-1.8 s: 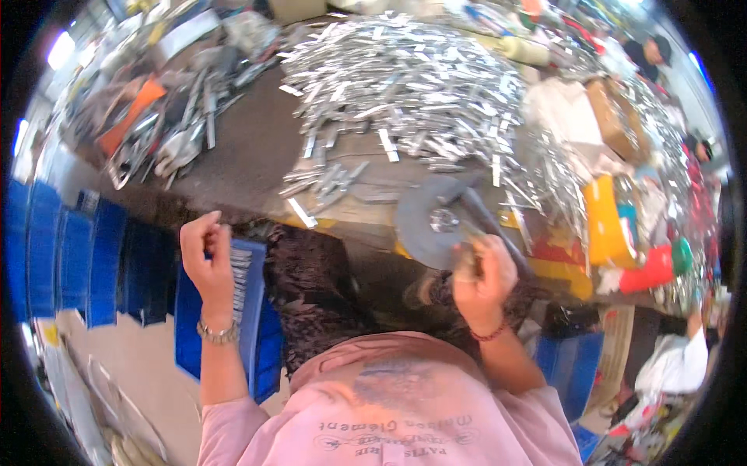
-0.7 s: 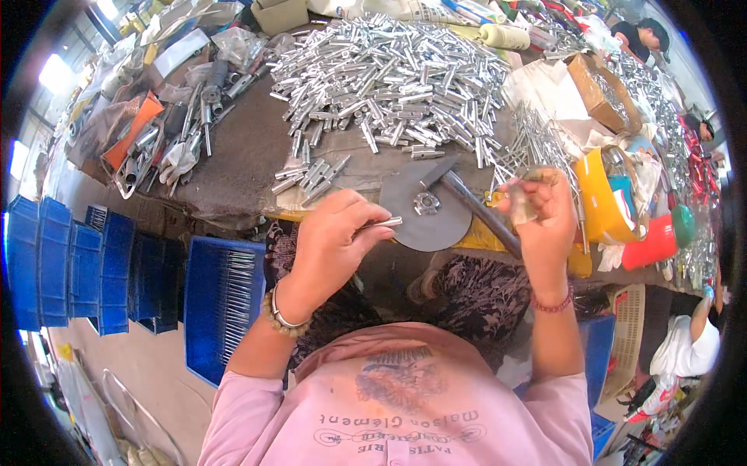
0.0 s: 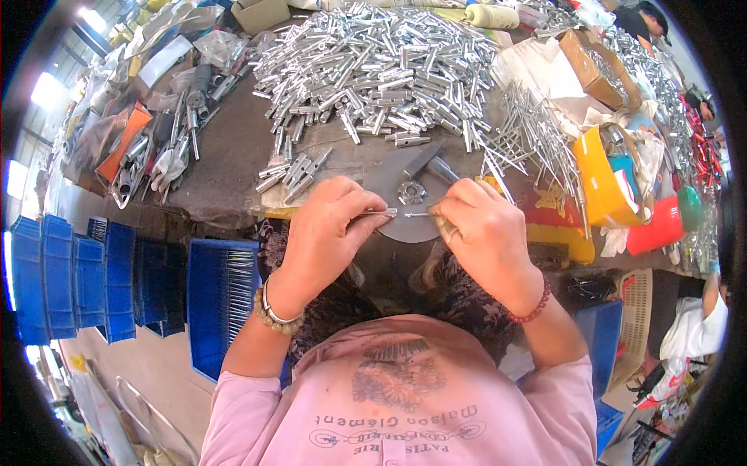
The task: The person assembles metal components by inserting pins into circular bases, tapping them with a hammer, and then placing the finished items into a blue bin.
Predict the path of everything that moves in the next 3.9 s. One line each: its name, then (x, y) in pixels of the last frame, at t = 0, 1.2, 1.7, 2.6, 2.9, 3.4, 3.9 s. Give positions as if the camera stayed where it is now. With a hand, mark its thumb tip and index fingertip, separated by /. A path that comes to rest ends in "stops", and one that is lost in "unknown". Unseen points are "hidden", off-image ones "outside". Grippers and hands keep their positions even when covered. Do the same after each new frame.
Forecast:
dark-handled hammer: (447, 174) (447, 174) (447, 174) (447, 174) (450, 182) (432, 211) (448, 205)
thin metal pin: (425, 214) (414, 216) (402, 218) (419, 218) (425, 219) (414, 212) (421, 205)
right hand: (445, 217)/(445, 217) (430, 204)/(427, 200) (413, 201)/(412, 195) (414, 228)/(408, 217) (470, 196)/(461, 172) (458, 239)/(441, 219) (472, 226)/(458, 193)

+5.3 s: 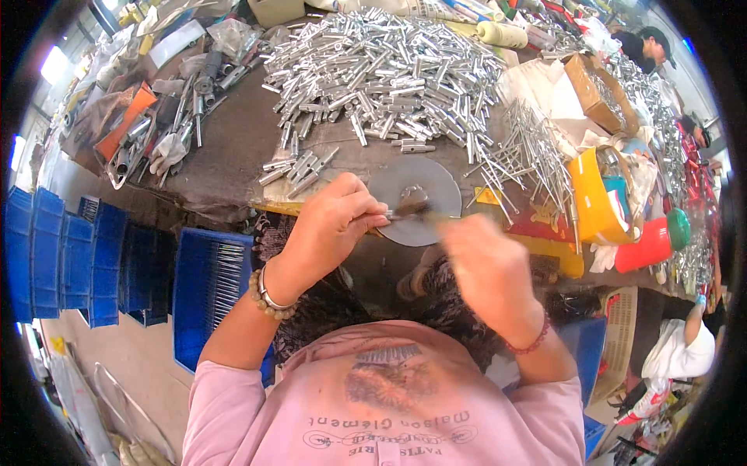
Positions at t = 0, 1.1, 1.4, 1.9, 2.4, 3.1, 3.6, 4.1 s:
dark-handled hammer: (437, 219) (461, 179) stops
short silver metal sleeve: (386, 216) (388, 221) (386, 219) (352, 225) (189, 270) (226, 268) hidden hidden
thin metal pin: hidden (416, 241) (400, 257) (364, 272) hidden hidden hidden hidden
left hand: (379, 222)/(379, 210) (374, 223)/(380, 209) (370, 236)/(364, 200) (357, 249)/(334, 210) (197, 275)/(184, 270) (232, 269)/(226, 266) (196, 286)/(189, 290) (288, 201)/(282, 191)
right hand: (459, 241)/(449, 208) (433, 255)/(443, 247) (402, 282)/(401, 273) (377, 294)/(373, 268) (437, 211)/(453, 176) (440, 204)/(452, 174) (417, 213)/(425, 184) (418, 230)/(421, 208)

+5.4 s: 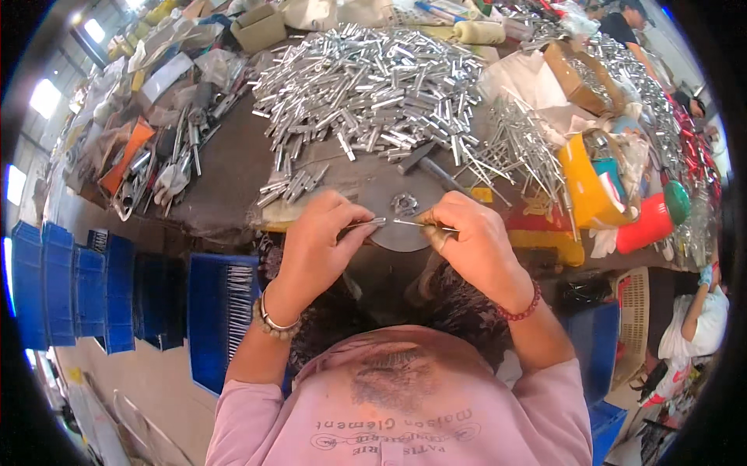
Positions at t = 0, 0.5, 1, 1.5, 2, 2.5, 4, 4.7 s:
short silver metal sleeve: (372, 223) (371, 223) (380, 225) (369, 229) (369, 226) (364, 236) (377, 227) (376, 227)
thin metal pin: (420, 225) (403, 226) (402, 226) (407, 227) (408, 224) (400, 233) (397, 227) (395, 226)
right hand: (429, 232)/(427, 224) (425, 232)/(423, 228) (421, 230)/(419, 227) (508, 186)/(505, 179) (518, 175)/(514, 168) (501, 185)/(501, 174) (404, 219)/(396, 198) (396, 222)/(384, 193)

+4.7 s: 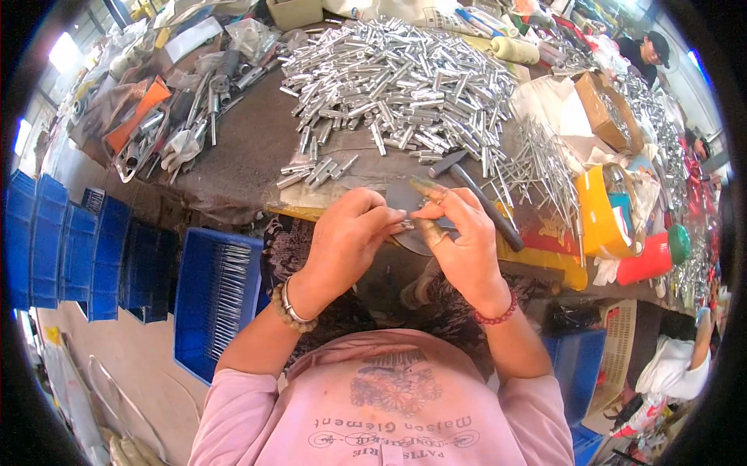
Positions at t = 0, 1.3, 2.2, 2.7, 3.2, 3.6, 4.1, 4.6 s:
dark-handled hammer: (476, 195) (472, 190) (463, 219) (463, 201) stops
short silver metal sleeve: (402, 223) (403, 222) (405, 220) (403, 230) (396, 233) (287, 232) (229, 276) hidden
thin metal pin: (421, 225) (438, 226) (433, 221) (425, 250) (403, 275) (305, 275) hidden hidden
left hand: (394, 229)/(402, 212) (393, 228)/(398, 214) (393, 226)/(399, 210) (392, 230)/(404, 213) (392, 256)/(375, 214) (292, 249)/(278, 227) (234, 275)/(225, 273) (223, 270)/(214, 274)
right hand: (423, 221)/(418, 190) (485, 211)/(480, 181) (472, 244)/(463, 213) (449, 269)/(455, 259) (405, 302)/(397, 290) (451, 238)/(449, 216) (467, 231)/(465, 214) (458, 238)/(454, 224)

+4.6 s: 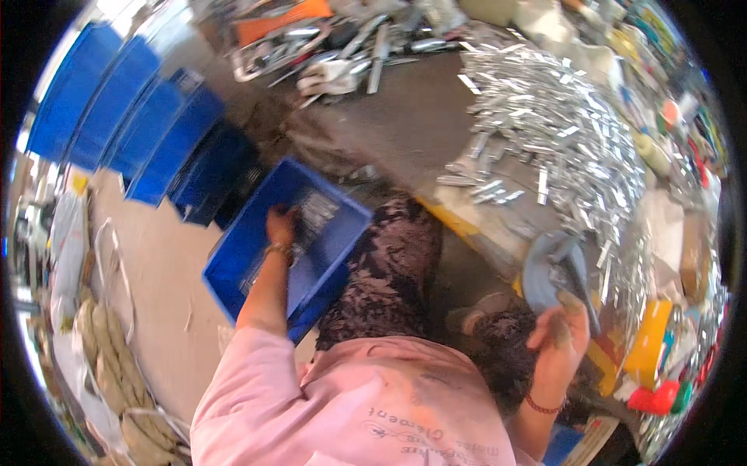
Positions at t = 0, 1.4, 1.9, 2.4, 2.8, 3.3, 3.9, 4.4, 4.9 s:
short silver metal sleeve: hidden (513, 266) (522, 274) (521, 276) (519, 275) (518, 273) (524, 278) stops
thin metal pin: hidden (615, 292) (550, 296) (548, 297) (538, 290) (544, 295) (550, 299) (547, 297) (545, 294)
left hand: (294, 208)/(282, 207) (512, 275)/(520, 257) (514, 275)/(522, 266) (513, 279)/(524, 269) (510, 279)/(521, 272) (509, 277)/(523, 272) (515, 281)/(527, 273) stops
right hand: (558, 312)/(558, 296) (606, 299)/(621, 282) (561, 309)/(564, 308) (559, 312)/(561, 312) (550, 311)/(551, 305) (620, 301)/(620, 299) (623, 295)/(627, 291) (542, 289)/(551, 282) (538, 286)/(545, 279)

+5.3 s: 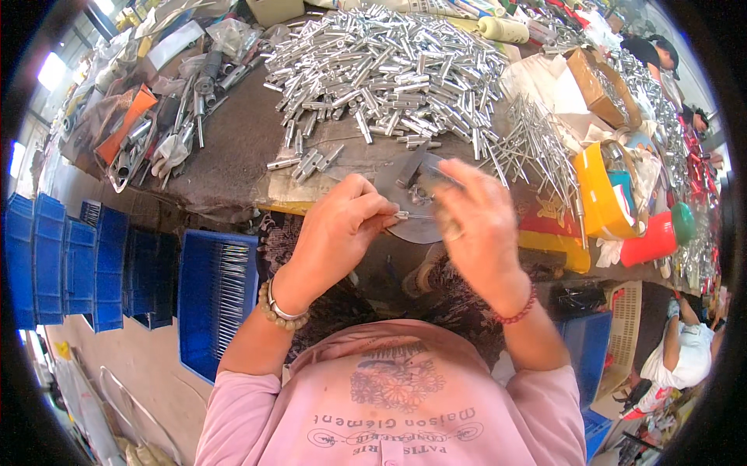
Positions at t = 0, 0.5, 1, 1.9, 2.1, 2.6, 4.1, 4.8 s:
dark-handled hammer: (441, 181) (468, 194) (451, 217) (462, 193) stops
short silver metal sleeve: (397, 214) (397, 214) (398, 214) (396, 217) (392, 217) (361, 213) hidden hidden
thin metal pin: (424, 217) (439, 219) (422, 214) (421, 241) (411, 254) (374, 271) hidden hidden
left hand: (386, 221)/(390, 210) (390, 221)/(391, 209) (390, 222)/(392, 208) (388, 219)/(392, 196) (379, 231)/(377, 194) (363, 237)/(337, 196) (188, 238)/(190, 241) (279, 162)/(277, 155)
right hand: (443, 209)/(438, 190) (482, 232)/(471, 204) (470, 249)/(458, 230) (441, 257)/(448, 248) (422, 279)/(423, 268) (404, 282)/(397, 265) (443, 235)/(435, 223) (506, 183)/(510, 164)

